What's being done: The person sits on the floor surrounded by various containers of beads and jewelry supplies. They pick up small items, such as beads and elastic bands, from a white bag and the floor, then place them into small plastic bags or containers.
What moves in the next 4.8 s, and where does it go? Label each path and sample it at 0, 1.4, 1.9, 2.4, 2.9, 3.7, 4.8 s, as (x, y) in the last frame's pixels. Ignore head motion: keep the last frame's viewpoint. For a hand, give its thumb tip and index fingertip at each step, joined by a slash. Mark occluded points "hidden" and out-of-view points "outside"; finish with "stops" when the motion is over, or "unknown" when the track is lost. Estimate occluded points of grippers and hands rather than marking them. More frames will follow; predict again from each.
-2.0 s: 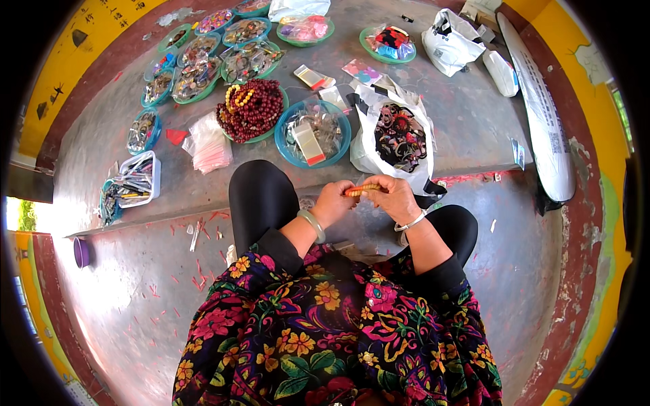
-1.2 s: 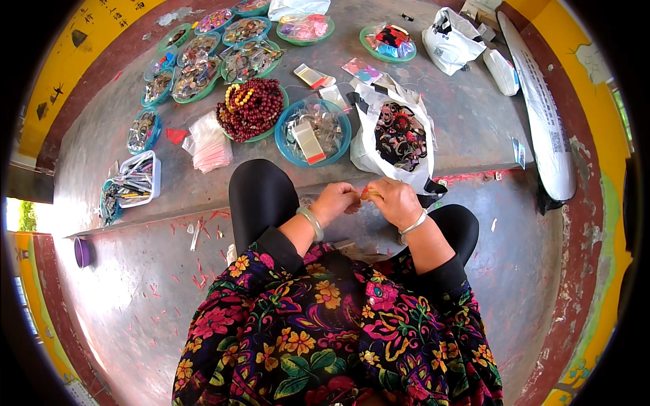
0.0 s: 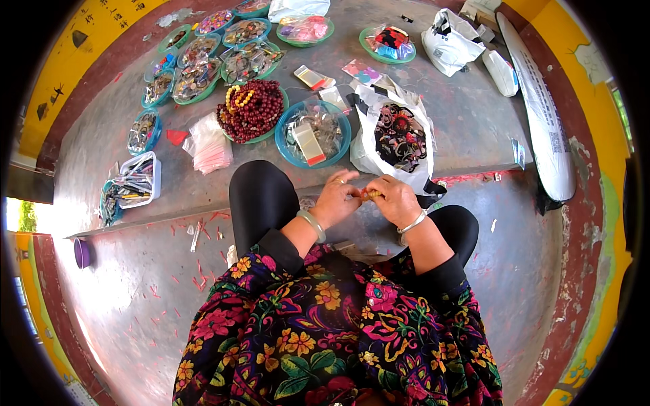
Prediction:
orange and yellow coil hair ties: (372, 193) (375, 194) (375, 195) (372, 201) (368, 206) (365, 207) (361, 206)
left hand: (358, 197)/(358, 191) (364, 195)/(367, 192) (363, 195)/(372, 190) (363, 192)/(369, 194) (364, 194)/(368, 197) (363, 192)/(368, 195) (358, 187)/(364, 190)
right hand: (374, 195)/(372, 190) (381, 185)/(378, 179) (385, 187)/(380, 184) (379, 193)/(374, 188) (376, 198)/(372, 193) (375, 197)/(371, 192) (370, 199)/(367, 193)

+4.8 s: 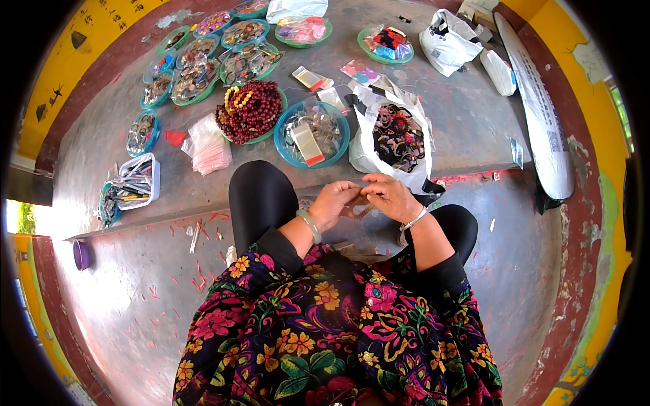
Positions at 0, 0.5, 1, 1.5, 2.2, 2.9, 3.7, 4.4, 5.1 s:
orange and yellow coil hair ties: (361, 206) (359, 202) (359, 205) (355, 207) (354, 204) (353, 198) (362, 192) (365, 191) (372, 185)
small clear plastic bag: (360, 207) (358, 204) (358, 206) (355, 207) (354, 204) (355, 195) (362, 187) (366, 185) (372, 189)
left hand: (357, 187)/(364, 190) (356, 185)/(361, 187) (357, 185)/(363, 189) (357, 183)/(363, 185) (353, 181)/(359, 184) (349, 177)/(354, 178) (346, 171)/(354, 175) (360, 182)/(365, 181) (366, 197)/(369, 198)
right hand: (370, 199)/(367, 193) (371, 196)/(370, 188) (370, 200)/(366, 190) (368, 207)/(360, 196) (365, 200)/(362, 188) (365, 189)/(366, 173) (372, 180)/(370, 179) (373, 176)/(370, 174) (380, 172)/(375, 167)

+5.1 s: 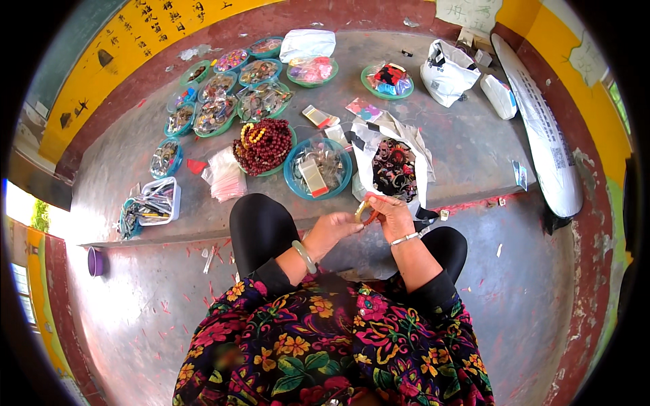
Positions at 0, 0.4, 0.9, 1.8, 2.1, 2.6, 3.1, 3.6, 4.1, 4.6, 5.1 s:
orange and yellow coil hair ties: (366, 212) (369, 215) (365, 218) (358, 224) (345, 222) (271, 208) (274, 205) (277, 205) (280, 204) (281, 205) (334, 227)
small clear plastic bag: (366, 215) (367, 220) (356, 215) (357, 221) (345, 219) (268, 205) (272, 205) (275, 204) (280, 203) (281, 205) (338, 230)
dark elastic hair tie: hidden hidden hidden hidden hidden (332, 238) (332, 238) (335, 227) (339, 213) (343, 195) hidden
left hand: (359, 222)/(363, 224) (359, 231)/(363, 234) (355, 219)/(361, 220) (355, 216)/(360, 215) (342, 212)/(347, 209) (261, 200)/(267, 195) (267, 205)/(273, 202) (269, 205)/(274, 200) (274, 204)/(277, 201) (277, 198)/(283, 195) (328, 213)/(336, 215)
right hand: (372, 200)/(368, 196) (380, 197)/(374, 195) (364, 205)/(353, 210) (365, 215)/(364, 211) (351, 208)/(351, 206) (348, 252)/(349, 251) (346, 257)/(339, 251) (348, 252)/(347, 249) (351, 252)/(351, 252) (342, 206)/(344, 202) (346, 218)/(344, 214)

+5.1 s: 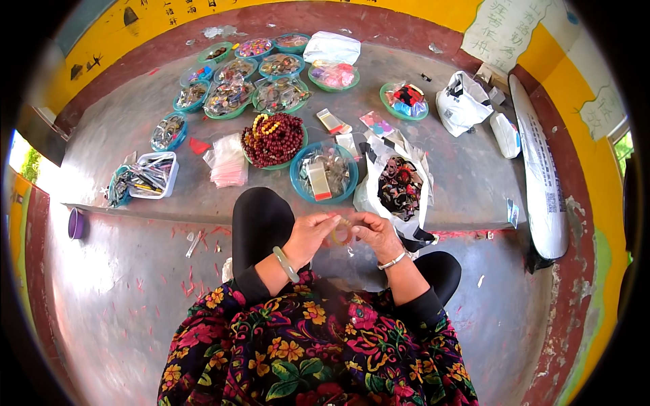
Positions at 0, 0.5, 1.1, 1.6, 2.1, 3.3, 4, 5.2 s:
left hand: (336, 218)/(342, 222) (344, 225)/(350, 224) (339, 222)/(342, 224) (344, 221)/(348, 221) (347, 221)/(351, 220) (346, 229)/(355, 227) (347, 238)/(349, 237) (345, 240)/(349, 234)
right hand: (353, 226)/(350, 222) (356, 227)/(354, 225) (352, 227)/(351, 221) (356, 226)/(357, 225) (357, 224)/(357, 220) (352, 232)/(351, 228) (354, 238)/(353, 232) (355, 235)/(357, 234)

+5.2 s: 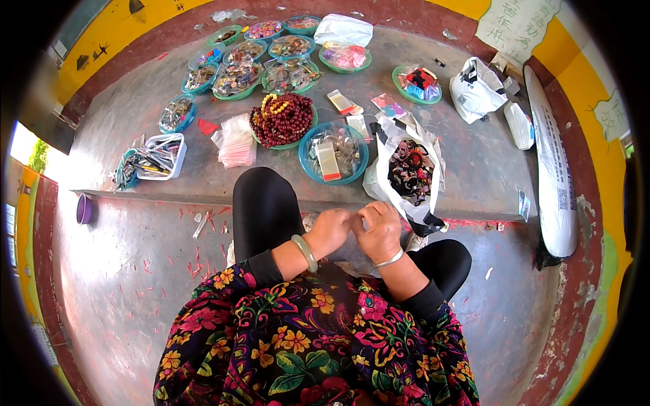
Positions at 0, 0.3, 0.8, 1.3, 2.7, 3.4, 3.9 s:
small clear plastic bag: (353, 228) (352, 228) (342, 241) (347, 244) (352, 231) (343, 239) (343, 241)
right hand: (362, 217)/(364, 215) (373, 214)/(375, 213) (487, 271)/(486, 270) (485, 299)/(482, 299) (370, 217)/(372, 213) (477, 291)/(480, 292) (467, 225)/(463, 224)

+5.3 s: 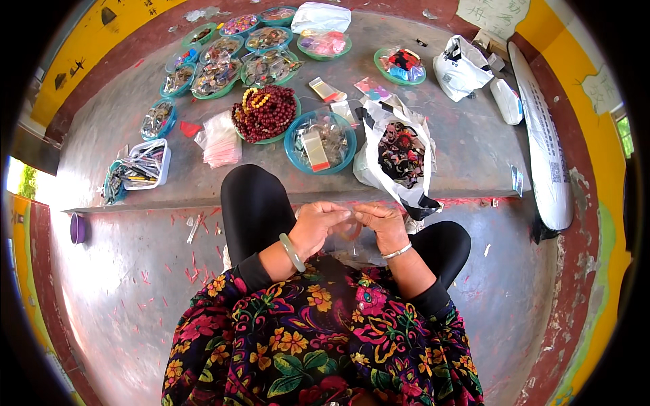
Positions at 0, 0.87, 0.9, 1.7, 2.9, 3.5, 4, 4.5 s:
small clear plastic bag: (347, 235) (351, 242) (351, 242) (346, 226) (352, 224) (350, 228) (351, 224) (355, 222)
right hand: (358, 217)/(356, 208) (360, 223)/(354, 217) (360, 223)/(354, 217) (370, 208)/(366, 196) (363, 209)/(360, 207) (363, 208)/(357, 209) (362, 209)/(361, 208) (367, 209)/(368, 210)

